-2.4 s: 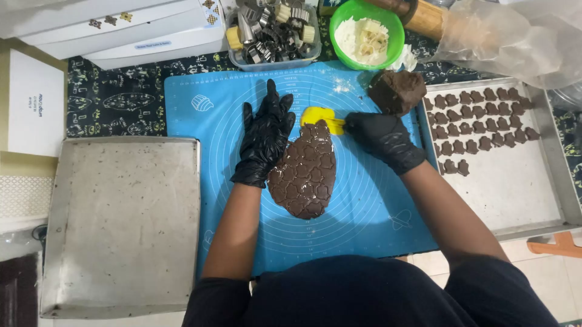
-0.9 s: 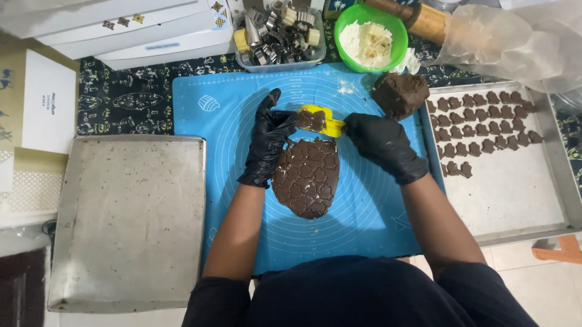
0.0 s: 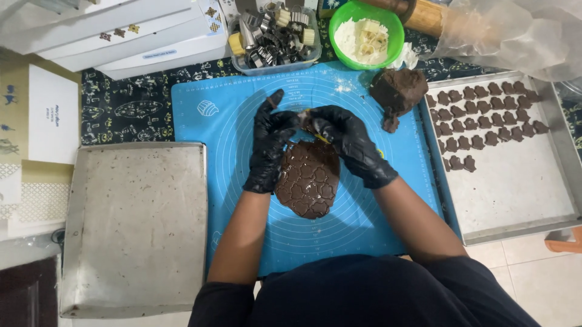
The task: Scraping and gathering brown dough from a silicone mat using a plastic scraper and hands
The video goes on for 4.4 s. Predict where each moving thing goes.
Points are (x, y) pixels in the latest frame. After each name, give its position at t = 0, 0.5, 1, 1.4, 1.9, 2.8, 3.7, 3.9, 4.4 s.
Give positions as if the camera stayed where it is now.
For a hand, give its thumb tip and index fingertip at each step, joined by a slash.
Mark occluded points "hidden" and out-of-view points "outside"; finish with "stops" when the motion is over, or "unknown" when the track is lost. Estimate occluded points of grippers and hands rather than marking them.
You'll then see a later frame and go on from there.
yellow plastic scraper: (320, 135) (320, 135) (320, 135) (320, 135) (320, 135) (317, 119) (339, 122) stops
brown cut-out dough cookie: (305, 118) (405, 134) (483, 167) (482, 162) stops
brown cut-out dough cookie: (315, 123) (315, 125) (315, 125) (315, 125) (315, 125) (303, 109) (307, 122) (321, 126) (499, 144)
left hand: (299, 132)/(277, 94) (267, 112)/(267, 91) (257, 106)/(258, 90) (254, 107)/(257, 91) (265, 109)/(260, 90) (301, 127)/(298, 107) (306, 131)/(291, 99) (327, 135)/(307, 99) (272, 111)/(265, 93)
right hand: (310, 128)/(303, 112) (409, 136)/(411, 124) (499, 172)/(494, 164) (492, 162)/(485, 158) (461, 154)/(448, 128) (333, 149)/(335, 133) (338, 131)/(342, 108) (336, 135)/(334, 116) (497, 149)/(498, 149)

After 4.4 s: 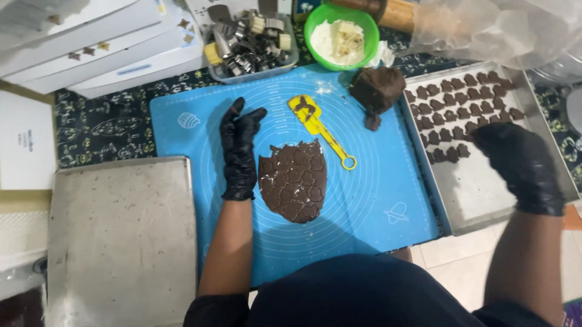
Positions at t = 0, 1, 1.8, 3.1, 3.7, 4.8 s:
yellow plastic scraper: (319, 128) (319, 128) (324, 126) (307, 149) (337, 117) (337, 117)
brown cut-out dough cookie: (473, 134) (469, 146) stops
branched brown dough scrap: (305, 108) (305, 108) (317, 109) (283, 121) hidden hidden
left hand: (249, 118)/(242, 101) (227, 122)/(237, 103) (275, 123)/(272, 107) (287, 125)/(285, 114) (301, 146)/(295, 112) (289, 138)/(302, 120)
right hand: (472, 138)/(474, 138) (476, 141)/(486, 132) (345, 147)/(353, 130) (326, 173)/(324, 153) (308, 153)/(315, 139) (289, 131)/(287, 120)

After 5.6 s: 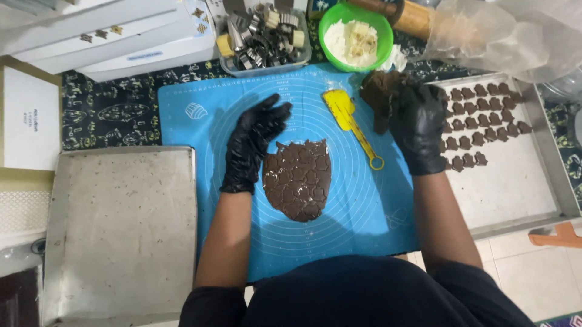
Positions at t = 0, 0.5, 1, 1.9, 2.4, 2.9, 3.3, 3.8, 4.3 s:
yellow plastic scraper: (350, 124) (343, 126) (331, 131) (326, 138) (329, 146) (332, 145) (330, 143) (326, 136) (342, 134)
brown cut-out dough cookie: hidden hidden hidden hidden hidden (307, 153) (303, 150) (298, 133) (301, 133)
brown cut-out dough cookie: hidden hidden hidden hidden hidden (319, 150) (315, 145) (309, 135) (315, 129)
left hand: (250, 112)/(276, 97) (264, 114)/(270, 96) (262, 117)/(250, 104) (300, 101)/(311, 86) (294, 105)/(310, 90) (283, 92)/(301, 81) (258, 114)/(258, 99) (288, 135)/(277, 116) (294, 139)/(282, 116)
right hand: (393, 95)/(398, 92) (354, 143)/(360, 130) (341, 142)/(343, 131) (343, 147)/(343, 126) (349, 156)/(342, 141) (343, 147)/(342, 139) (345, 141)/(340, 130) (339, 138)/(338, 132) (338, 129)/(339, 110)

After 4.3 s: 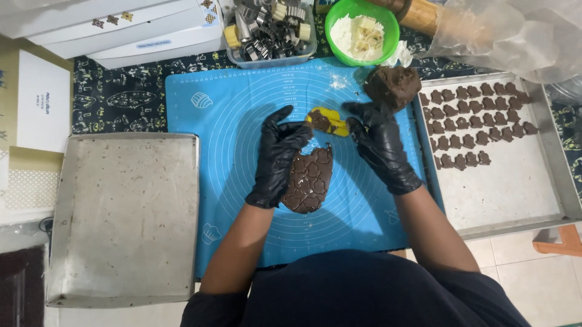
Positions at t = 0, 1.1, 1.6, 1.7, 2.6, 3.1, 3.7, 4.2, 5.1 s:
brown cut-out dough cookie: (307, 125) (368, 141) (497, 156) stops
brown cut-out dough cookie: (320, 122) (320, 122) (320, 122) (320, 122) (320, 122) (316, 123) (318, 123) (309, 124) (468, 121)
left hand: (301, 131)/(289, 107) (277, 120)/(281, 95) (241, 113)/(225, 94) (239, 114)/(224, 94) (253, 112)/(234, 87) (261, 111)/(242, 87) (283, 124)/(270, 94) (302, 135)/(290, 101) (275, 121)/(267, 97)
right hand: (345, 123)/(346, 103) (380, 138)/(379, 129) (505, 157)/(507, 146) (506, 158)/(506, 146) (350, 122)/(344, 113) (317, 134)/(330, 110) (319, 128)/(319, 100) (319, 139)/(320, 113) (477, 127)/(482, 114)

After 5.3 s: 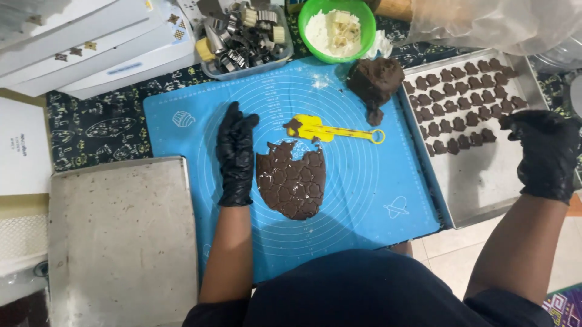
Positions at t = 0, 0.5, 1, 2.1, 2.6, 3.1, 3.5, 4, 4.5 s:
yellow plastic scraper: (331, 131) (331, 131) (331, 131) (348, 113) (300, 133) (272, 137) (291, 140) (304, 142) (308, 138)
brown cut-out dough cookie: (505, 122) (498, 130) (491, 128) stops
left hand: (247, 126)/(240, 109) (238, 126)/(225, 106) (235, 127)/(222, 107) (234, 125)/(218, 101) (223, 131)/(236, 99) (212, 131)/(240, 108) (209, 130)/(236, 105) (218, 127)/(234, 106) (236, 124)/(227, 101)
right hand: (512, 125)/(512, 119) (509, 133)/(509, 123) (528, 118)/(536, 113) (376, 133)/(373, 116) (327, 146)/(323, 127) (305, 147)/(296, 127) (326, 144)/(316, 133) (325, 141)/(320, 123) (336, 131)/(321, 119)

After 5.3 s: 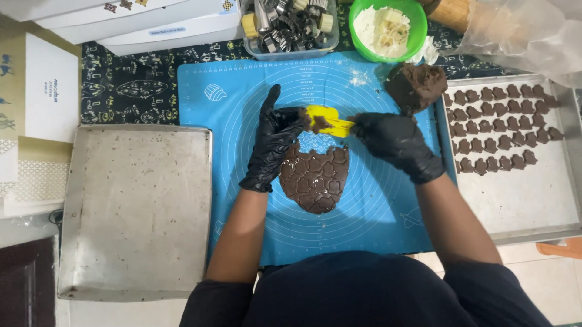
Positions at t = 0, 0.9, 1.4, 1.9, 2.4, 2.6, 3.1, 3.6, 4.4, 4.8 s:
yellow plastic scraper: (338, 124) (352, 123) (352, 123) (352, 123) (352, 123) (352, 123) (352, 123) (374, 119) (351, 120) (371, 140)
brown cut-out dough cookie: (304, 118) (319, 124) (347, 128) (554, 157) (544, 156) (542, 155) (548, 155) stops
left hand: (302, 126)/(276, 86) (319, 128)/(281, 87) (303, 123)/(286, 86) (291, 115)/(269, 87) (282, 116)/(260, 89) (281, 114)/(256, 88) (251, 110)/(243, 87) (280, 104)/(275, 81) (257, 96)/(254, 75) (243, 102)/(254, 80)
right hand: (358, 133)/(352, 115) (319, 134)/(331, 114) (355, 134)/(365, 119) (567, 156)/(553, 155) (543, 150)/(545, 152) (539, 152)/(546, 151) (404, 149)/(406, 132) (395, 141)/(395, 127) (375, 156)/(373, 136) (394, 164)/(391, 147)

